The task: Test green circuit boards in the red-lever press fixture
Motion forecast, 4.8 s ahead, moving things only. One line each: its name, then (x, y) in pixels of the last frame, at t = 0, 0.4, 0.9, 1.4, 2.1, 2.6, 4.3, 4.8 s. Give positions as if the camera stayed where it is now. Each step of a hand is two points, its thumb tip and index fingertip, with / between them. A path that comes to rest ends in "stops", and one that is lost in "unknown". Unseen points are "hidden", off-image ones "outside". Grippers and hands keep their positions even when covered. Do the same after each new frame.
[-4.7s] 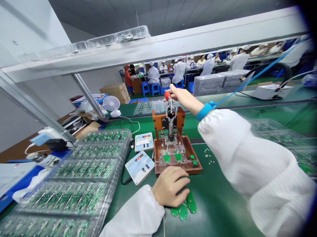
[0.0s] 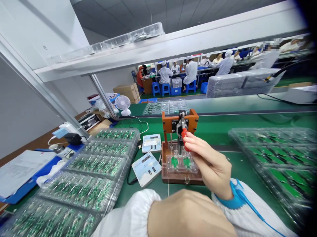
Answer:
red press lever: (185, 136) (185, 135) (186, 136) (185, 136) (185, 136) (185, 136) (187, 142) (181, 94)
left hand: outside (179, 195)/(179, 193) (181, 203)/(177, 197) (182, 206)/(178, 202) (184, 207)/(180, 199) (188, 213)/(182, 196) unknown
right hand: (193, 153)/(186, 146) (193, 153)/(186, 146) (193, 153)/(186, 146) (192, 153)/(186, 146) (193, 153)/(186, 146) (193, 154)/(186, 147) (188, 148)/(180, 141) (176, 82)/(174, 91)

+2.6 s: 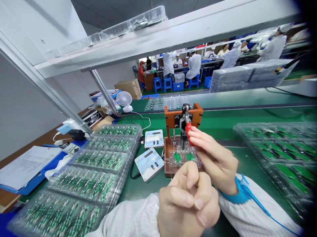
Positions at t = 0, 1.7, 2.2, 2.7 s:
red press lever: (189, 130) (191, 136) (185, 86) (183, 90)
right hand: (197, 148)/(191, 140) (192, 142)/(184, 135) (180, 73)/(177, 83) (204, 110)/(207, 105)

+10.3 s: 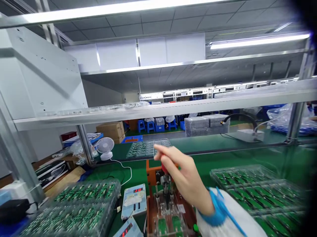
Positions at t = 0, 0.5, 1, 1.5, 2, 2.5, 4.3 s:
red press lever: (165, 168) (169, 191) (168, 192) (167, 194) (167, 195) (168, 194) (169, 191)
right hand: (163, 155)/(153, 148) (169, 215)/(162, 210) (175, 213)/(166, 204) (177, 214)/(169, 202) stops

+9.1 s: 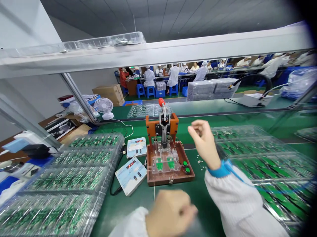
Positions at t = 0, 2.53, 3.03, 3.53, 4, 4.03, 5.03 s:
green oval circuit board: (171, 163) outside outside hidden hidden hidden hidden
green oval circuit board: hidden hidden hidden (179, 216) (176, 220) (176, 219) (162, 176)
green oval circuit board: hidden hidden hidden (188, 210) (185, 213) (185, 212) (172, 162)
right hand: (189, 128)/(190, 125) outside outside (230, 197)/(224, 190) (188, 231)/(182, 216) (188, 230)/(183, 217) (172, 168)/(171, 165)

